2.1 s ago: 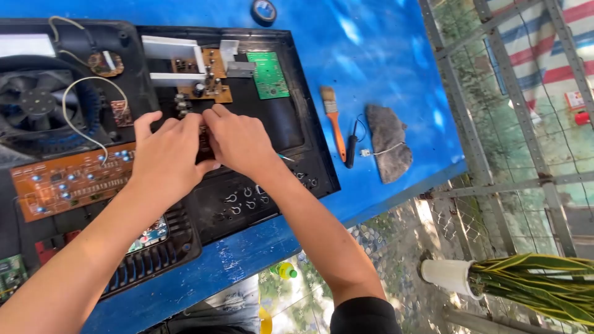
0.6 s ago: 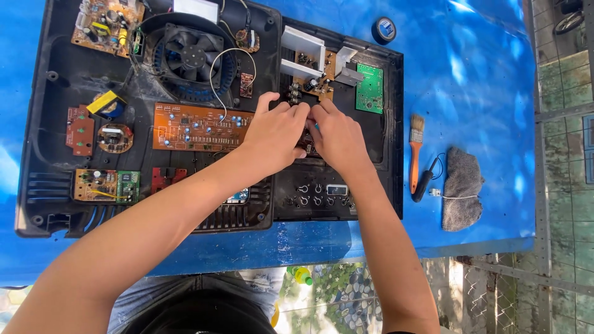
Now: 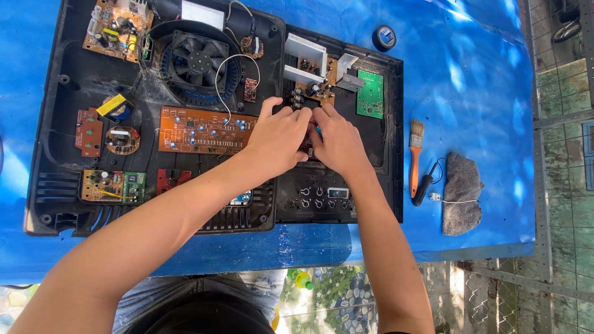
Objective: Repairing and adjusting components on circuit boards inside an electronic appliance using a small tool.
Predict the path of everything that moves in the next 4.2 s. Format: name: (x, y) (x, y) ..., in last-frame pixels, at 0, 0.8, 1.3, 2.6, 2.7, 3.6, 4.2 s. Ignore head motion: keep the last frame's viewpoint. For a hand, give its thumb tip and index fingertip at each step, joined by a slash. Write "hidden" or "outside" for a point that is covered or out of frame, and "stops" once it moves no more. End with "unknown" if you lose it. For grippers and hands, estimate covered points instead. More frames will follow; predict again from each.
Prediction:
right hand: (312, 131)/(312, 128) (308, 120)/(307, 122) (310, 132)/(312, 127) stops

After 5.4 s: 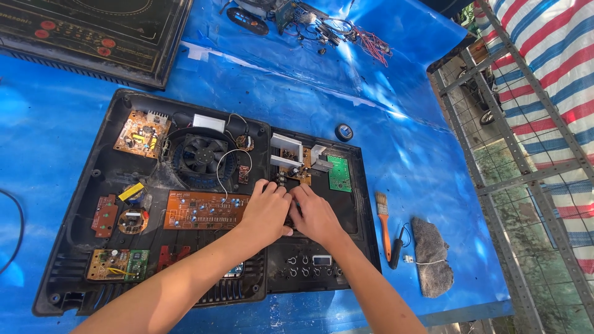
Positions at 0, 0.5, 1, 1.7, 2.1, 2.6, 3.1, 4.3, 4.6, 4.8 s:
small teal hand tool: hidden (297, 203) (296, 204) (295, 206) (343, 226) (322, 219) (300, 212) stops

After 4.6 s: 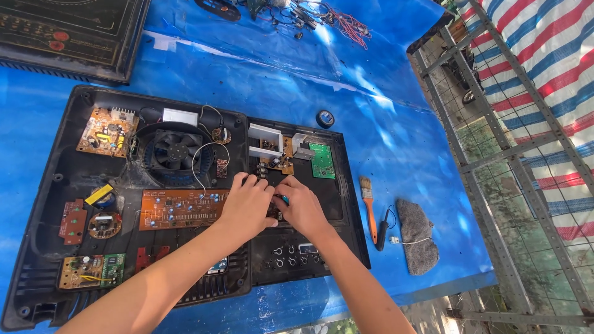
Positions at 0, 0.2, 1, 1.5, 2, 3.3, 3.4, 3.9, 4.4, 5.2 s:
small teal hand tool: (285, 199) (282, 198) (283, 209) (284, 217) (286, 218) (282, 199) stops

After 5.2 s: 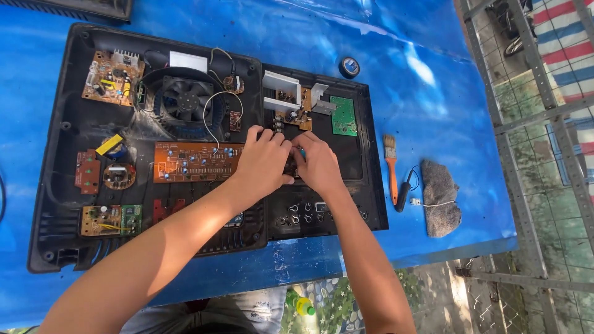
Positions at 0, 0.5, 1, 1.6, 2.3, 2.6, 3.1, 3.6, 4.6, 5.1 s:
small teal hand tool: (302, 152) (302, 153) (322, 153) (322, 165) (317, 165) (314, 163) (312, 166) hidden hidden hidden
left hand: (290, 181)/(284, 147) (289, 180)/(284, 148) (290, 180)/(285, 148) (300, 179)/(289, 151) (291, 145)/(287, 151) (293, 150)/(289, 154) (294, 147)/(287, 153) (300, 141)/(300, 149) (288, 144)/(287, 155) (291, 142)/(286, 151)
right hand: (295, 150)/(291, 149) (294, 149)/(292, 150) (311, 143)/(304, 132) (304, 164)/(304, 150) (303, 166)/(304, 158) (296, 168)/(303, 160) (294, 164)/(303, 160) (300, 165)/(300, 155) (305, 165)/(306, 159) (304, 166)/(305, 156)

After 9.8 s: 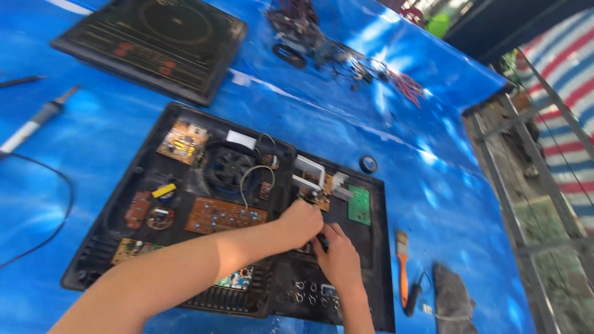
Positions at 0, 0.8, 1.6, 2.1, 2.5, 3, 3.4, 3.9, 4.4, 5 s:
small teal hand tool: (325, 241) (341, 254) (332, 233) (336, 233) (337, 234) (335, 236) (325, 256) (323, 252) (324, 250) (329, 249)
right hand: (314, 238)/(315, 231) (399, 226)/(375, 228) (382, 229)/(358, 240) (372, 229)/(357, 237) (367, 230)/(357, 238) (358, 236)/(344, 239) (327, 263)/(328, 253) (327, 258)/(325, 251) (325, 254)/(325, 246) (330, 254)/(329, 244)

